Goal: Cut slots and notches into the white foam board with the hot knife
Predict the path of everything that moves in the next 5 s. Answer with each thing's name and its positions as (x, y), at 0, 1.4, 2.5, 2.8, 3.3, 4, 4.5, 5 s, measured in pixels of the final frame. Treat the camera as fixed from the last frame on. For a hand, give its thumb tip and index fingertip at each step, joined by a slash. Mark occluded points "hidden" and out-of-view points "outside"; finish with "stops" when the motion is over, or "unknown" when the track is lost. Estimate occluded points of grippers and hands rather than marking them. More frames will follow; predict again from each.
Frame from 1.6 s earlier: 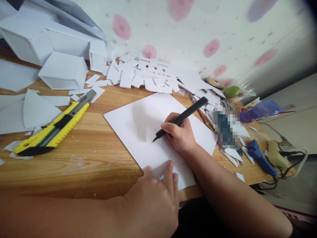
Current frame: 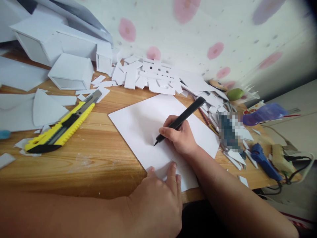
black craft knife: (180, 120) (183, 120) (194, 134) (206, 147) (200, 150) (199, 151) (198, 155) (197, 154)
left hand: (172, 202)/(180, 181) (169, 199)/(178, 179) (171, 200)/(178, 179) (173, 200)/(178, 180) (177, 204)/(179, 184) (177, 205)/(181, 185) (175, 204)/(180, 185) (176, 210)/(181, 191)
right hand: (156, 129)/(165, 132) (162, 126)/(169, 129) (177, 137)/(180, 137) (176, 141)/(182, 139) (168, 144)/(173, 140) (166, 145)/(171, 141) (165, 146)/(169, 142) (166, 146)/(169, 143)

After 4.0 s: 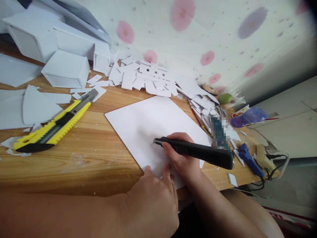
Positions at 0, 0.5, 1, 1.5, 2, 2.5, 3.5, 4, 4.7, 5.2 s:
black craft knife: (193, 149) (192, 153) (191, 153) (195, 148) (191, 152) (196, 159) (212, 172) (212, 172) (192, 154) (192, 154)
left hand: (172, 203)/(176, 184) (170, 202)/(174, 183) (171, 208)/(176, 189) (170, 207)/(174, 189) (172, 208)/(177, 190) (169, 201)/(173, 186) (165, 200)/(171, 185) (169, 201)/(173, 186) (173, 209)/(177, 193) (173, 210)/(178, 194)
right hand: (162, 144)/(167, 140) (161, 145)/(165, 142) (162, 145)/(165, 143) (166, 143)/(171, 139) (162, 145)/(165, 141) (167, 149)/(169, 148) (179, 161)/(181, 161) (179, 162)/(182, 159) (161, 148)/(165, 144) (161, 148)/(164, 144)

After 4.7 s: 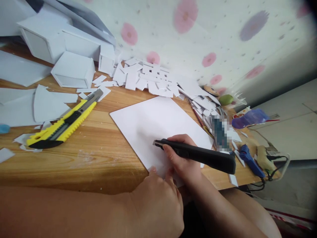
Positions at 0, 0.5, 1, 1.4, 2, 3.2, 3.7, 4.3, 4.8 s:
black craft knife: (194, 153) (194, 153) (194, 159) (197, 164) (208, 174) (212, 183) (214, 183) (206, 154) (196, 152)
left hand: (174, 207)/(179, 191) (174, 207)/(180, 193) (172, 202)/(177, 190) (167, 202)/(176, 188) (166, 200)/(173, 190) (167, 197)/(175, 185) (169, 197)/(177, 183) (171, 207)/(178, 190) (174, 202)/(174, 189)
right hand: (164, 146)/(168, 143) (164, 146)/(167, 143) (165, 149)/(167, 147) (169, 153)/(170, 151) (175, 162)/(178, 161) (176, 167)/(180, 164) (177, 170)/(181, 166) (175, 147)/(179, 142) (167, 146)/(169, 140)

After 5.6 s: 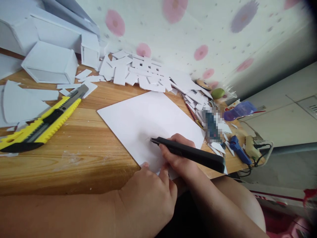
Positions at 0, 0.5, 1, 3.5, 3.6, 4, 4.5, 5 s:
black craft knife: (188, 152) (200, 161) (201, 160) (243, 173) (240, 172) (210, 131) (173, 113) (171, 116)
right hand: (160, 145)/(164, 147) (170, 153)/(176, 158) (171, 155)/(175, 158) (214, 160)/(209, 154) (211, 160)/(208, 153) (187, 141)/(181, 128) (153, 120)/(159, 124) (149, 125)/(156, 127)

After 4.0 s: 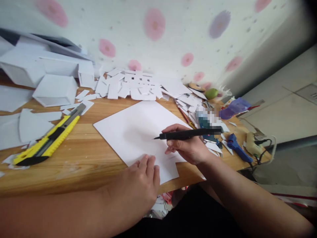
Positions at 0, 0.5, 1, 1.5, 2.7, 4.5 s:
black craft knife: (189, 134) (158, 119) (157, 122) stops
left hand: (152, 179)/(156, 168) (156, 185)/(159, 170) (153, 186)/(158, 170) (156, 183)/(158, 170) (153, 182)/(157, 169) (151, 177)/(154, 167)
right hand: (168, 145)/(165, 133) (140, 128)/(148, 131) (137, 133)/(145, 134) (137, 135)/(145, 135) (139, 132)/(145, 133) (141, 126)/(149, 128)

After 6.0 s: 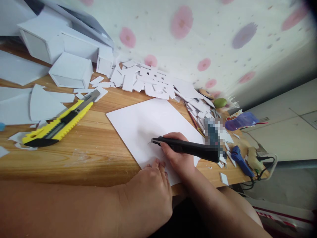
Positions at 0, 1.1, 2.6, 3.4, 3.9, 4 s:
black craft knife: (185, 147) (190, 151) (187, 159) (197, 173) (199, 176) (200, 177)
left hand: (162, 191)/(166, 176) (162, 195)/(166, 178) (163, 199)/(166, 185) (165, 191)/(168, 179) stops
right hand: (161, 143)/(163, 139) (164, 145)/(167, 142) (161, 151)/(162, 149) (170, 163)/(171, 161) (171, 164)/(172, 162) (171, 165)/(173, 163)

